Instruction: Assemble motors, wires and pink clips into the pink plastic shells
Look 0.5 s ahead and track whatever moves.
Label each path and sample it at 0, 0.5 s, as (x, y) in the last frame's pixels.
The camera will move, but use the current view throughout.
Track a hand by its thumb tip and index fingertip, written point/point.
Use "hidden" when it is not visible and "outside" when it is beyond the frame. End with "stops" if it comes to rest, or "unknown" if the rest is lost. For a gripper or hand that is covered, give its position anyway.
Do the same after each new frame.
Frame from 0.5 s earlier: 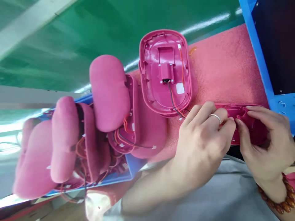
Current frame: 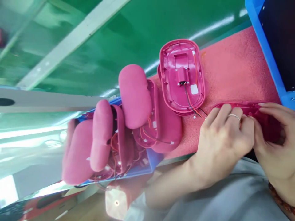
pink plastic shell with motor and wires: (251, 119) (240, 123)
left hand: (240, 115)/(241, 124) (221, 124)/(230, 123)
right hand: (253, 114)/(259, 108) (236, 127)/(235, 125)

